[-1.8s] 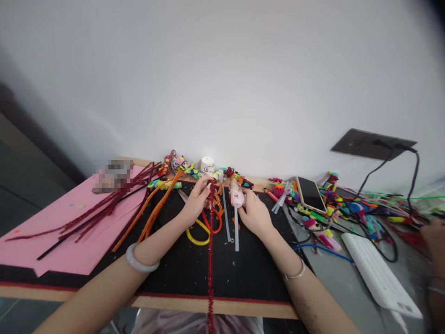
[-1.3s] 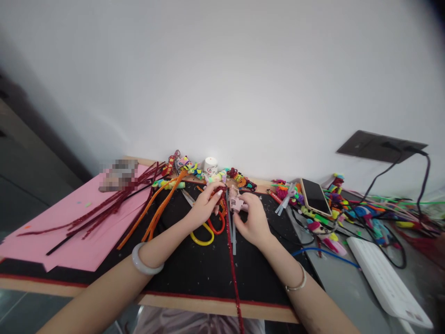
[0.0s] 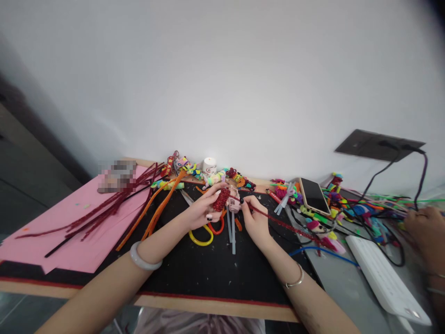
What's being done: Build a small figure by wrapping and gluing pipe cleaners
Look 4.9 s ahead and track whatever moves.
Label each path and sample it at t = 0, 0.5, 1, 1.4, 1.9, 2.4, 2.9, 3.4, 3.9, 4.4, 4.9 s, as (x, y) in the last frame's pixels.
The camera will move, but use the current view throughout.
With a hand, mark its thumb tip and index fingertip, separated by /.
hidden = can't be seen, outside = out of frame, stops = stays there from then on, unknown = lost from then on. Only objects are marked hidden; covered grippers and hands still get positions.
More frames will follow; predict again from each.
pale pink hot glue gun: (234, 199) (234, 199) (234, 199) (234, 199) (234, 199) (234, 199) (234, 199) (234, 199) (234, 199) (236, 199) (244, 199)
left hand: (221, 194)/(226, 185) (220, 191)/(227, 188) (226, 202)/(228, 188) (225, 202)/(231, 190) (227, 201)/(230, 186) (228, 202)/(231, 194) (227, 199)/(231, 193) (226, 197)/(228, 192) (221, 192)/(222, 186) (218, 189)/(217, 180) (218, 188)/(217, 182)
right hand: (244, 202)/(241, 207) (243, 203)/(240, 207) (242, 203)/(239, 208) (242, 203)/(238, 208) (242, 203)/(239, 209) (242, 203)/(239, 208) (242, 203)/(240, 208) (241, 205)/(238, 211) (235, 212)/(228, 204) (243, 211)/(242, 197) (238, 205)/(237, 199)

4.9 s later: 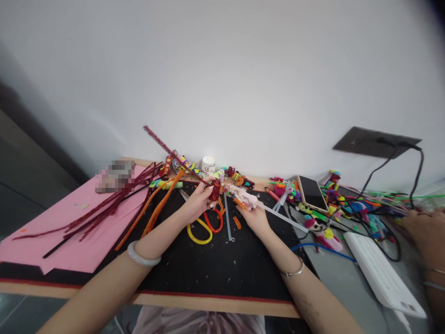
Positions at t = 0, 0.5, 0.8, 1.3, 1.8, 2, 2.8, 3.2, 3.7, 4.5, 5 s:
dark red pipe cleaner figure with long tail: (216, 191) (216, 193) (217, 193) (216, 192) (217, 192) (216, 193) (215, 191) (216, 191) (215, 190) (225, 198) (225, 201)
left hand: (216, 187)/(216, 180) (219, 190)/(219, 182) (219, 189)/(218, 181) (217, 189)/(218, 181) (218, 189)/(218, 181) (216, 189)/(217, 181) (215, 188)/(216, 181) (215, 187)/(216, 181) (216, 187)/(218, 181) (224, 197)/(229, 192) (225, 198)/(229, 192)
right hand: (237, 203)/(236, 197) (236, 206)/(233, 199) (236, 206)/(233, 198) (236, 206)/(234, 200) (237, 205)/(234, 199) (237, 205)/(234, 200) (238, 205)/(235, 201) (238, 201)/(236, 197) (241, 207)/(244, 193) (241, 205)/(241, 213) (242, 200)/(243, 208)

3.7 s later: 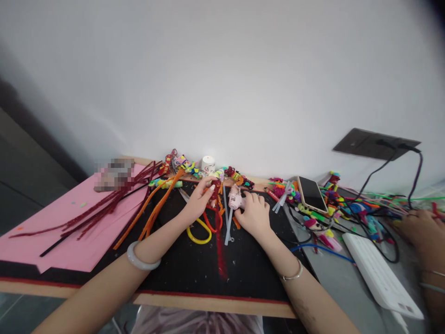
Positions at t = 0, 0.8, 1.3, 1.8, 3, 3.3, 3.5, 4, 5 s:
dark red pipe cleaner figure with long tail: (215, 190) (225, 198) stops
left hand: (216, 187)/(218, 181) (224, 197)/(229, 192) (225, 198)/(230, 192) (224, 196)/(229, 191) (228, 203)/(231, 194) (229, 204)/(230, 194) (230, 206)/(229, 194) (230, 206)/(230, 195) (229, 201)/(228, 196)
right hand: (241, 208)/(244, 193) (240, 205)/(240, 214) (242, 200)/(243, 208) (239, 201)/(240, 209) (238, 203)/(237, 211) stops

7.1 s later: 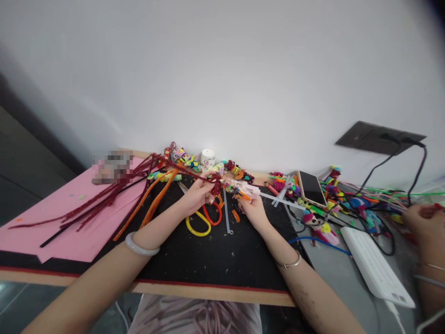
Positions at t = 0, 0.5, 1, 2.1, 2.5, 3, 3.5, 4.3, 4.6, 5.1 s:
dark red pipe cleaner figure with long tail: (216, 186) (216, 186) (216, 186) (216, 184) (216, 184) (215, 183) (214, 182) (223, 189) (226, 193) (226, 196)
pale pink hot glue gun: hidden (245, 189) hidden hidden (246, 189) (246, 188) (247, 189) (234, 192) stops
left hand: (217, 183)/(216, 174) (216, 184)/(216, 174) (216, 183)/(215, 173) (215, 182)/(215, 171) (215, 182)/(216, 171) (214, 181)/(217, 171) (213, 180)/(215, 170) (224, 192)/(227, 182) (226, 197)/(232, 188) (227, 194)/(230, 187)

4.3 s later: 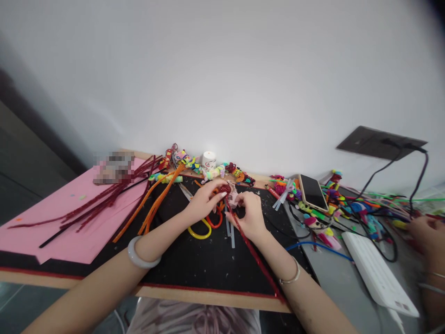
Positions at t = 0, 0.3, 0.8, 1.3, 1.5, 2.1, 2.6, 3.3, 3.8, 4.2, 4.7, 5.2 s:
dark red pipe cleaner figure with long tail: (225, 191) (228, 195) (227, 198) (225, 199) (226, 199) (228, 197) (229, 196) (229, 198) (229, 196) (221, 188) (217, 186) (216, 186)
pale pink hot glue gun: (233, 197) (233, 197) (233, 197) (233, 197) (233, 197) (233, 197) (233, 197) (233, 197) (233, 197) (233, 197) (233, 195) (244, 193)
left hand: (225, 194)/(228, 184) (227, 199)/(233, 191) (228, 196)/(231, 190) (225, 194)/(230, 187) (225, 194)/(230, 188) (231, 205)/(234, 191) (229, 200)/(233, 187) (230, 198)/(233, 189) (230, 198)/(233, 190) (223, 188)/(223, 179) (217, 183)/(216, 174) (217, 183)/(215, 175)
right hand: (231, 209)/(235, 204) (236, 204)/(238, 212) (241, 197)/(240, 207) (240, 197)/(241, 206) (238, 198)/(238, 208) (237, 201)/(235, 209) (237, 201)/(236, 205) (237, 201)/(235, 206) (235, 208)/(231, 209) (237, 204)/(236, 192) (241, 206)/(240, 193) (241, 198)/(239, 196)

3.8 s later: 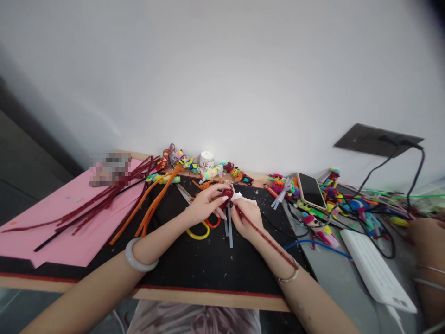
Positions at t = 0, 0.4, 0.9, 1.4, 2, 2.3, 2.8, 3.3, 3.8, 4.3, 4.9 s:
dark red pipe cleaner figure with long tail: (227, 196) (218, 188) (214, 185) (214, 186) (215, 188) (214, 190) (213, 188) (214, 188) (212, 185) (215, 187) (224, 196)
left hand: (228, 198)/(231, 189) (221, 188)/(221, 178) (215, 183)/(214, 174) (214, 183)/(213, 175) (216, 185)/(215, 177) (216, 185)/(216, 178) (214, 183)/(213, 177) (216, 184)/(215, 177) (212, 183)/(213, 174) (217, 185)/(217, 177) (225, 196)/(229, 188)
right hand: (232, 208)/(229, 209) (235, 204)/(234, 191) (239, 205)/(238, 192) (239, 197)/(237, 196) (236, 200)/(235, 198) (235, 200)/(235, 201) (239, 200)/(236, 198) unknown

